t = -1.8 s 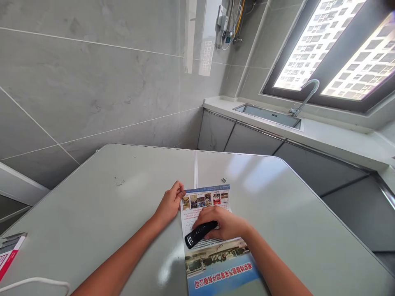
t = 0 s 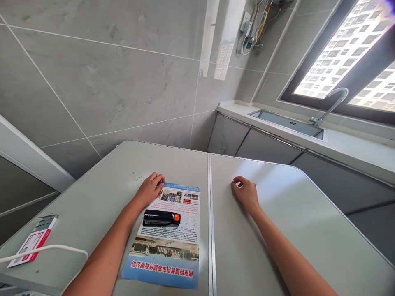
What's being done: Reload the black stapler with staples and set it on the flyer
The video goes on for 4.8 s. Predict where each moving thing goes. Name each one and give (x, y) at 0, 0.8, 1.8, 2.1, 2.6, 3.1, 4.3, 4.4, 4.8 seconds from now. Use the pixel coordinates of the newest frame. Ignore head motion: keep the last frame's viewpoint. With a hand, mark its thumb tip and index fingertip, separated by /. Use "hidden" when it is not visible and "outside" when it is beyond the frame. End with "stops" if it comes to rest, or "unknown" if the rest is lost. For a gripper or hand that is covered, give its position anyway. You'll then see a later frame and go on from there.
black stapler with orange button: (162, 218) (162, 218) (162, 218) (162, 218) (163, 220) (182, 222) (204, 219) (203, 218) (212, 209)
blue and white printed flyer: (167, 232) (167, 232) (167, 232) (166, 230) (171, 231) (190, 237) (213, 230) stops
small strip of staples: (236, 183) (178, 175) stops
left hand: (162, 183)/(164, 184) (162, 183)/(164, 185) (164, 182)/(164, 186) (163, 182)/(164, 185) (164, 184)/(166, 186) (180, 189)/(184, 190) (186, 201)/(194, 201) stops
right hand: (234, 183)/(232, 182) (201, 173)/(200, 176) (201, 216)/(200, 205) (194, 222)/(194, 222) (198, 227)/(191, 230) (216, 236)/(210, 240) (213, 225)/(211, 209) (205, 229)/(202, 212) (217, 213)/(214, 204)

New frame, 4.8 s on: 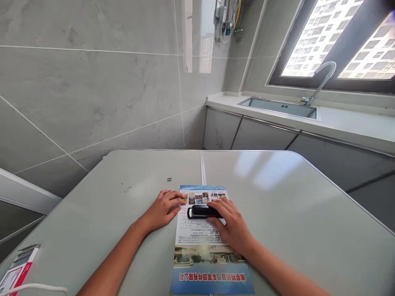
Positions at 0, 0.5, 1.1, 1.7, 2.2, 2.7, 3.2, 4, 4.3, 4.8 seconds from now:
left hand: (179, 207)/(187, 205) (179, 207)/(187, 205) (183, 212)/(187, 206) (194, 218)/(195, 208) (194, 218)/(195, 208) (195, 221)/(194, 198) (180, 195)/(193, 203) (179, 194)/(184, 193) (180, 196)/(187, 189) (193, 230)/(197, 228)
right hand: (211, 215)/(206, 207) (212, 211)/(209, 200) (230, 200)/(229, 216) (228, 201)/(239, 216) (224, 200)/(226, 211) (213, 213)/(208, 206) (216, 229)/(201, 230) (214, 223)/(213, 214) (212, 222)/(210, 212) (206, 238)/(196, 234)

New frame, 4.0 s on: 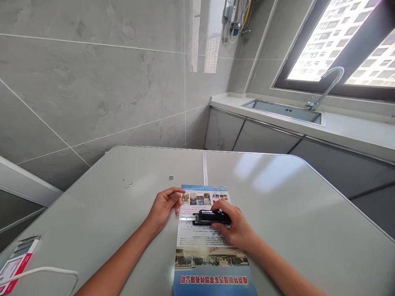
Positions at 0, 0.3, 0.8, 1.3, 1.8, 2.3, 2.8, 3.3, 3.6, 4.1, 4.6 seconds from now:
black stapler with orange button: (212, 217) (211, 217) (212, 217) (212, 217) (212, 217) (212, 217) (212, 217) (211, 214) (215, 209) (213, 215) (212, 215)
small strip of staples: (171, 178) (171, 178) (171, 178) (171, 178) (171, 178) (173, 182) (175, 187) (177, 193) (190, 201) hidden hidden
small strip of staples: hidden hidden hidden hidden (229, 189) (235, 181) stops
left hand: (181, 192)/(185, 192) (182, 195)/(189, 188) (194, 230)/(199, 228) (197, 235)/(204, 231) (171, 188)/(174, 188) (173, 190)/(177, 181) (168, 187)/(175, 186) (180, 195)/(182, 189) (186, 205)/(191, 202) (192, 215)/(196, 214) (191, 218)/(195, 216)
right hand: (215, 224)/(214, 215) (212, 223)/(212, 213) (207, 239)/(198, 234) (210, 242)/(201, 242) (236, 196)/(230, 194) (239, 187)/(235, 182) (233, 194)/(226, 190) (215, 221)/(208, 206) (217, 216)/(212, 202) (214, 222)/(207, 208) (214, 222)/(207, 207)

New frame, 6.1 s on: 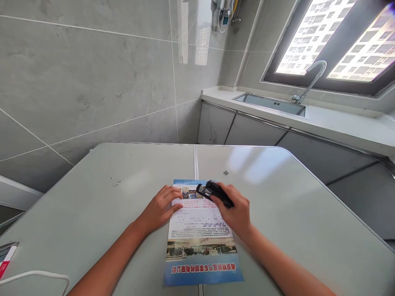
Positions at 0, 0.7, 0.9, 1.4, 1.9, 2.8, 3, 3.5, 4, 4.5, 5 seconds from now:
black stapler with orange button: (215, 193) (236, 191) (233, 192) (229, 190) (222, 190) (220, 191) (219, 191) (228, 187) (226, 184) (207, 222) (232, 219)
blue and white printed flyer: (201, 228) (201, 224) (200, 227) (197, 233) (199, 236) (200, 237) (200, 237) (200, 237) (202, 237) (208, 240) (233, 234)
left hand: (181, 206)/(184, 201) (187, 223)/(197, 203) (186, 226)/(197, 207) (184, 232)/(196, 213) (187, 235)/(199, 215) (188, 236)/(198, 215) (188, 237)/(198, 215) (187, 236)/(198, 215) (188, 224)/(195, 209) (152, 177)/(152, 190) (150, 176)/(145, 192)
right hand: (215, 196)/(215, 186) (232, 193)/(228, 185) (228, 195)/(223, 189) (227, 191)/(218, 181) (223, 191)/(212, 184) (222, 192)/(211, 186) (222, 195)/(210, 188) (230, 191)/(225, 185) (228, 189)/(227, 183) (214, 231)/(210, 223) (240, 229)/(233, 218)

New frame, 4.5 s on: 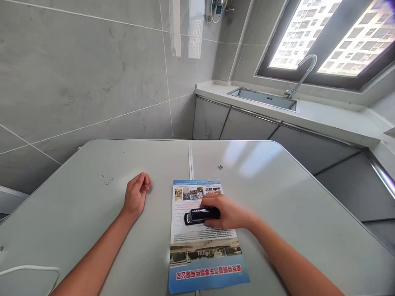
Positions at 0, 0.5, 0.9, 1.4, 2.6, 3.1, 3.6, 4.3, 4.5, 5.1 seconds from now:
black stapler with orange button: (202, 215) (226, 211) (231, 211) (232, 211) (232, 211) (232, 211) (228, 215) (237, 223) (232, 225) (197, 228)
blue and white printed flyer: (203, 232) (228, 225) (232, 226) (232, 225) (232, 225) (232, 225) (229, 228) (237, 234) (232, 235) (199, 241)
left hand: (145, 173)/(146, 186) (143, 172)/(138, 189) (142, 172)/(138, 188) (144, 173)/(138, 188) (145, 173)/(140, 188) (146, 173)/(142, 189) (155, 177)/(151, 193) (187, 204)/(192, 194) (187, 207)/(195, 198) (175, 192)/(178, 195)
right hand: (209, 223)/(205, 216) (234, 220)/(227, 210) (243, 229)/(233, 210) (242, 168)/(255, 177) (238, 170)/(251, 177) (240, 173)/(251, 180) (238, 224)/(224, 215) (247, 230)/(233, 226) (241, 231)/(227, 226) (202, 236)/(191, 226)

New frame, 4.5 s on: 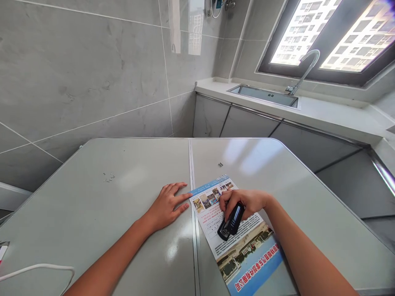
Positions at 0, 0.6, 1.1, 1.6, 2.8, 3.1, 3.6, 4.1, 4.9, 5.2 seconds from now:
black stapler with orange button: (231, 221) (196, 224) (154, 218) stops
blue and white printed flyer: (231, 231) (198, 237) (155, 233) (159, 233) stops
small strip of staples: (220, 164) (220, 164) (220, 164) (218, 165) (156, 167) stops
left hand: (187, 205)/(195, 196) (175, 190)/(178, 193) (145, 186)/(153, 182) (147, 181)/(150, 181) (147, 182)/(151, 181) (149, 182)/(155, 182) (156, 182)/(161, 181) stops
right hand: (239, 227)/(226, 223) (202, 232)/(191, 223) (158, 229)/(152, 215) (216, 167)/(214, 164) (161, 166)/(160, 163) (212, 162)/(213, 166) (227, 161)/(240, 168) (221, 173)/(233, 173) stops

